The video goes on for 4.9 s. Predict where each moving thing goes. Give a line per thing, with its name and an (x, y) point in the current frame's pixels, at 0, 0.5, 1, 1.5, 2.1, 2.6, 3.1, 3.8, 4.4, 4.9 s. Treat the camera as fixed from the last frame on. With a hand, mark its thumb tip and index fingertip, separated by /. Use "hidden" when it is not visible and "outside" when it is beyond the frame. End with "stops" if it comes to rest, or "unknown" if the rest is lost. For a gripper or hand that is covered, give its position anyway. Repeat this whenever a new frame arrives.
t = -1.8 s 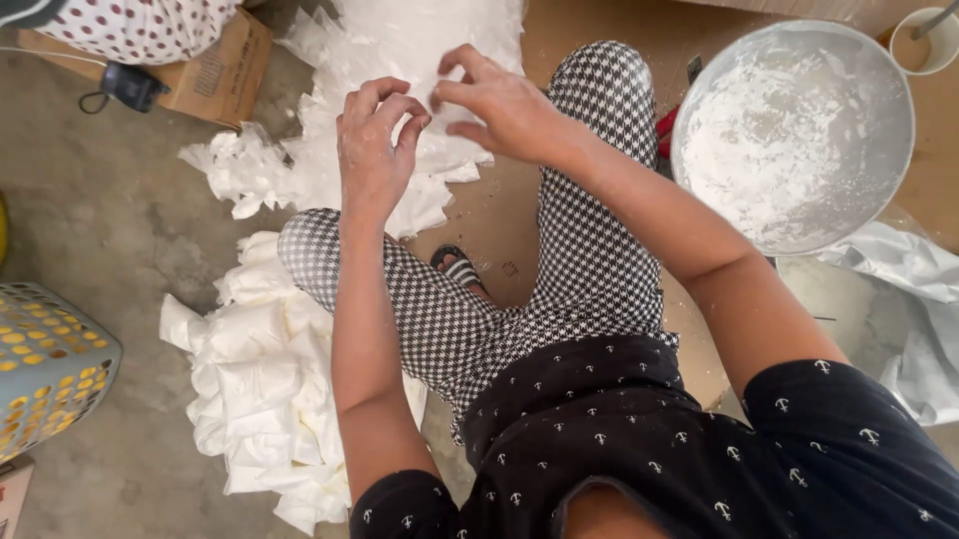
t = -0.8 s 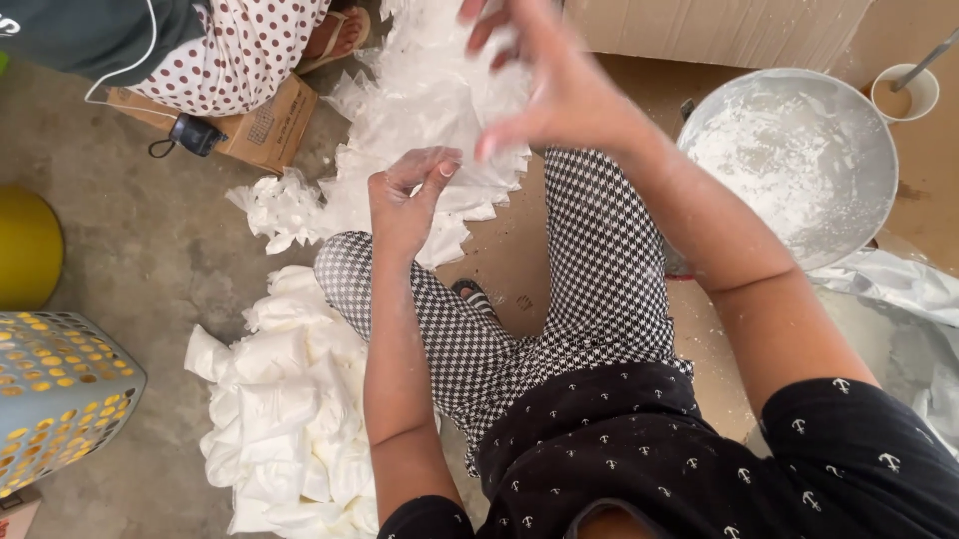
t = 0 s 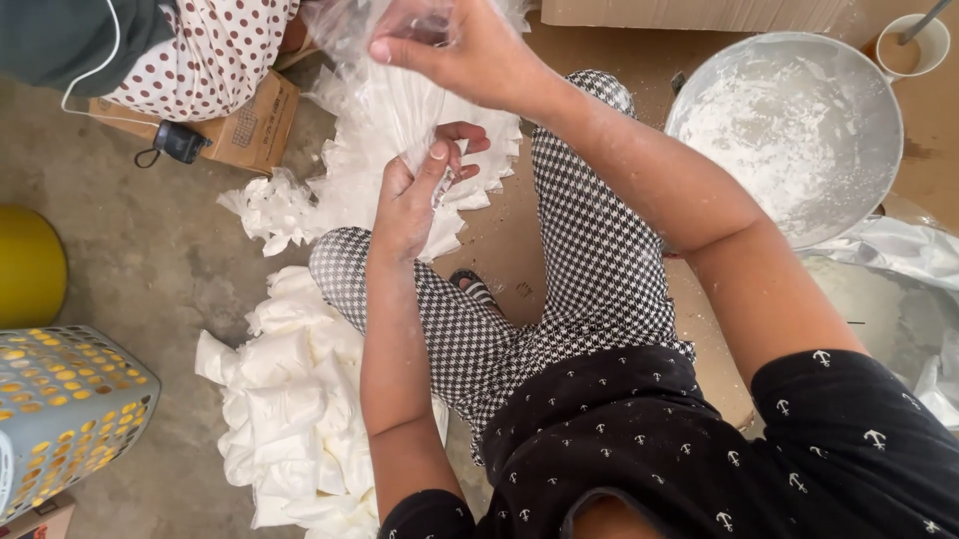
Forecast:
small clear plastic bag of white powder: (424, 127) (421, 95) (411, 95) (456, 151) (458, 143) (430, 93) (448, 134) (430, 169) (459, 146) (445, 139)
left hand: (445, 146)/(454, 174) (403, 138)/(416, 162) (398, 136)/(411, 154) (453, 165)/(463, 180) (457, 162)/(453, 153) (419, 87)/(415, 88) (454, 148)/(440, 146) (430, 167)/(421, 162) (464, 148)/(459, 159) (466, 156)/(470, 146)
right hand: (376, 56)/(376, 47) (424, 2)/outside outside (465, 148)/(460, 142) (481, 125)/(495, 134) (430, 130)/(446, 146) (457, 140)/(451, 133) (456, 154)/(451, 163) (451, 120)/(454, 134) (442, 129)/(459, 142)

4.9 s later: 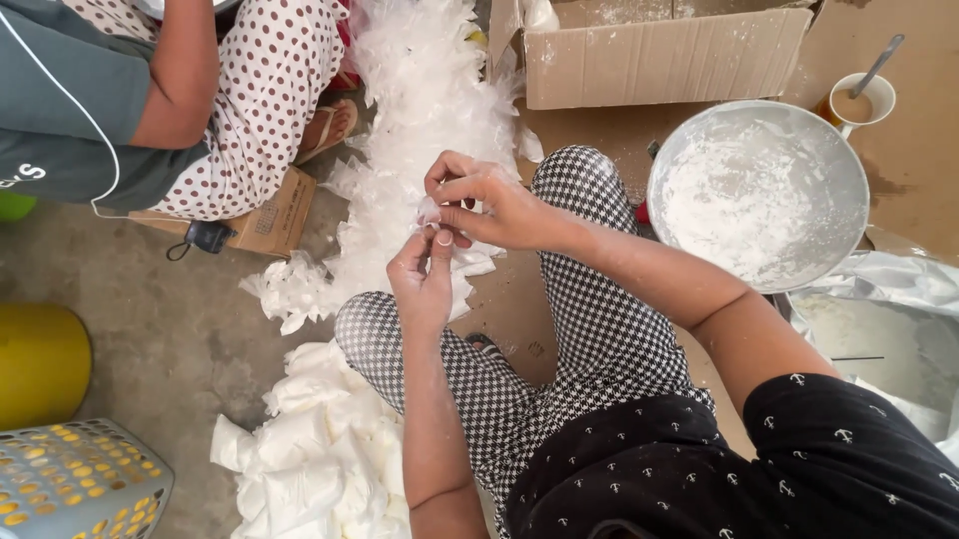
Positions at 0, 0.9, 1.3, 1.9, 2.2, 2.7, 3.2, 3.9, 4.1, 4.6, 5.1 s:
small clear plastic bag of white powder: (433, 220) (457, 290) (460, 301) (455, 299) (460, 306) (454, 323) hidden hidden hidden hidden hidden
small clear plastic bag of white powder: hidden hidden hidden hidden hidden hidden hidden hidden hidden (471, 207) (494, 246)
left hand: (452, 232)/(456, 223) (456, 288)/(463, 282) (460, 298)/(467, 294) (460, 297)/(442, 283) (473, 293)/(464, 286) (451, 313)/(449, 310) (271, 296)/(229, 298) (493, 244)/(488, 235) (497, 228)/(481, 194) (480, 219)/(480, 222) (494, 248)/(488, 235)
right hand: (428, 213)/(444, 222) (898, 452)/(739, 523) (595, 371)/(516, 305) (469, 288)/(462, 278) (469, 283)/(469, 274) (463, 306)/(472, 301) (569, 218)/(566, 237) (605, 208)/(594, 207) (599, 209)/(588, 213) (572, 207)/(575, 203) (489, 266)/(495, 253)

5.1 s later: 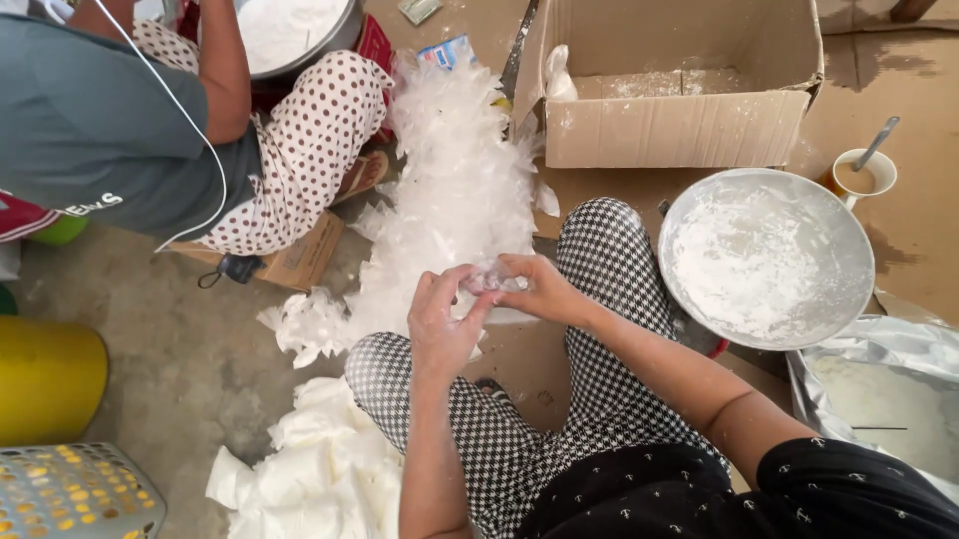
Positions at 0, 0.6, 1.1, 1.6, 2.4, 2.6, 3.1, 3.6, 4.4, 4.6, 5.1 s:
small clear plastic bag of white powder: (489, 287) (475, 288) (451, 256) (449, 257) (444, 247) (440, 238) (415, 224) (458, 242) (440, 255) (445, 255) (465, 277)
left hand: (488, 288)/(483, 277) (467, 282)/(455, 293) (442, 266)/(440, 264) (466, 282)/(457, 277) (463, 267)/(471, 290) (439, 266)/(452, 283) (409, 250)/(421, 263) (466, 260)/(458, 252) (438, 245)/(436, 243) (447, 252)/(439, 247) (460, 274)/(451, 274)
right hand: (484, 306)/(490, 295) (478, 304)/(492, 296) (459, 286)/(459, 266) (430, 259)/(428, 251) (412, 215)/(417, 209) (425, 197)/(431, 185) (477, 174)/(466, 171) (476, 237)/(484, 239) (442, 259)/(455, 263) (453, 233)/(466, 263) (466, 279)/(458, 270)

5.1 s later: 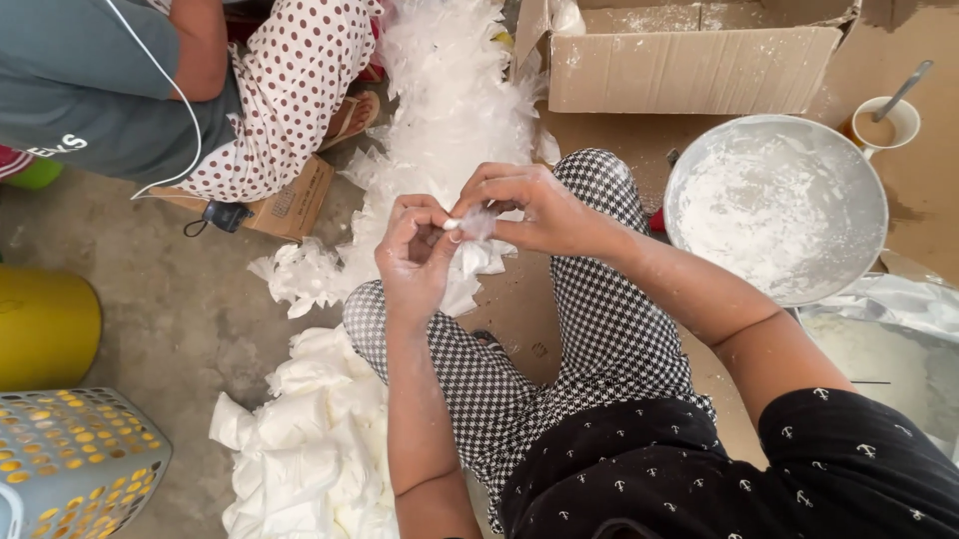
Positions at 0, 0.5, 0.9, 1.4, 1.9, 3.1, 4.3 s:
small clear plastic bag of white powder: (466, 228) (449, 252) (477, 270) (465, 287) (477, 281) (499, 248) (517, 268)
left hand: (461, 223)/(451, 223) (443, 239)/(441, 241) (475, 264)/(479, 263) (458, 281)/(456, 286) (474, 280)/(469, 285) (502, 269)/(480, 248) (508, 282)/(493, 259)
right hand: (467, 230)/(458, 219) (467, 238)/(457, 243) (487, 255)/(479, 245) (873, 143)/(870, 113) (493, 302)/(470, 244) (501, 248)/(501, 240) (516, 277)/(514, 272)

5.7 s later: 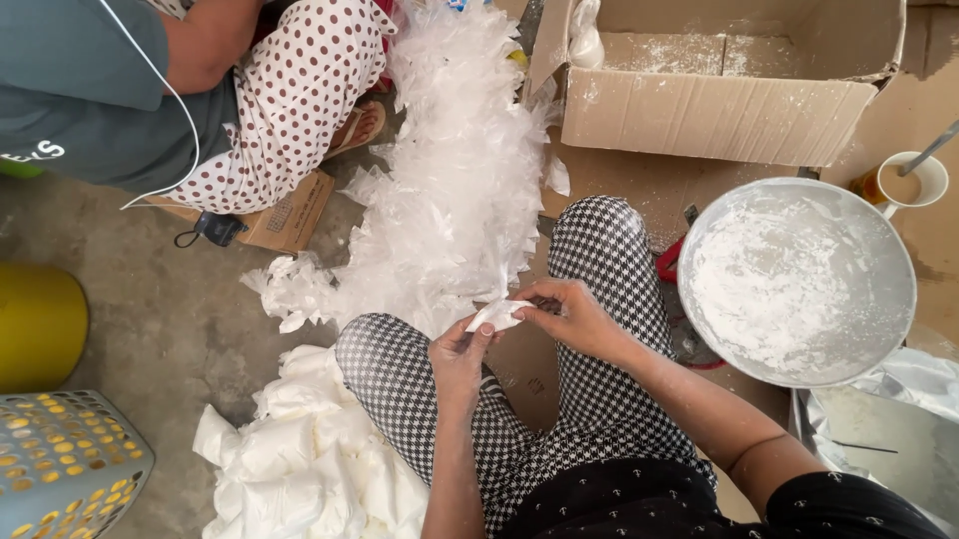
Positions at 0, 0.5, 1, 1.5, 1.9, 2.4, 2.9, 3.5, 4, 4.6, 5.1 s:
small clear plastic bag of white powder: (499, 316) (510, 317) (505, 334) (364, 313) hidden hidden hidden hidden hidden hidden hidden
small clear plastic bag of white powder: hidden hidden hidden hidden hidden (448, 264) (458, 257) (448, 283) (421, 304) (429, 241) (424, 200)
left hand: (493, 321)/(492, 317) (498, 321)/(502, 330) (505, 326)/(502, 325) (350, 319)/(339, 314) (390, 276)/(382, 262) (447, 261)/(448, 264) (450, 271)/(443, 270) (439, 274)/(439, 270) (465, 328)/(449, 277) (463, 262)/(473, 278) (399, 241)/(416, 260)
right hand: (518, 314)/(515, 305) (517, 330)/(522, 325) (516, 338)/(517, 339) (521, 310)/(524, 289) (551, 283)/(547, 279) (549, 275)/(545, 282) (469, 255)/(473, 218) (453, 280)/(441, 261) (421, 299)/(402, 291) (389, 199)/(379, 191) (464, 111)/(473, 134)

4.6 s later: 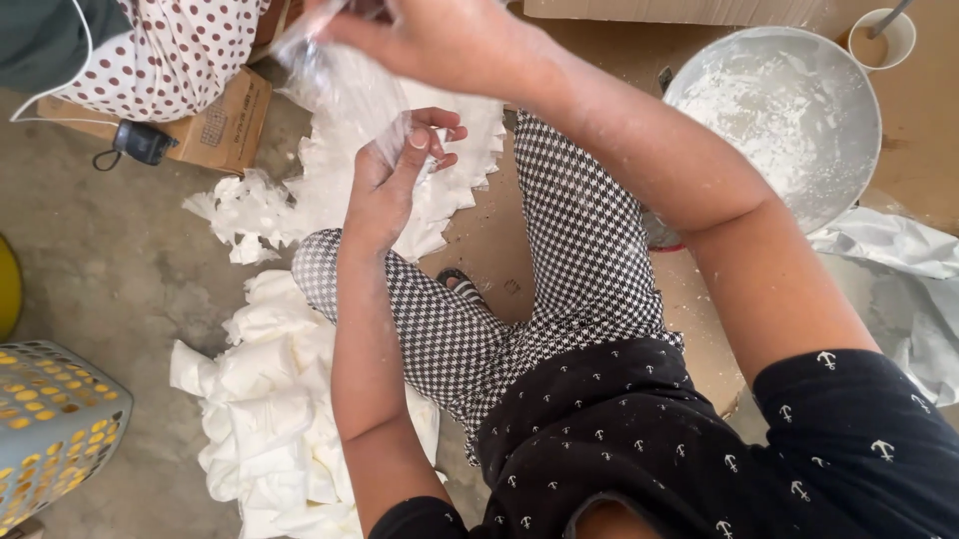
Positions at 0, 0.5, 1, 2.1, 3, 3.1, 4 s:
small clear plastic bag of white powder: (382, 108) (369, 58) (372, 59) (449, 127) (437, 114) (436, 147) (430, 165)
left hand: (427, 133)/(441, 157) (345, 109)/(370, 137) (373, 103)/(392, 117) (437, 139)/(431, 119) (433, 119)/(412, 117) (433, 126)/(414, 124) (423, 149)/(414, 147)
right hand: (321, 48)/(307, 38) outside unknown

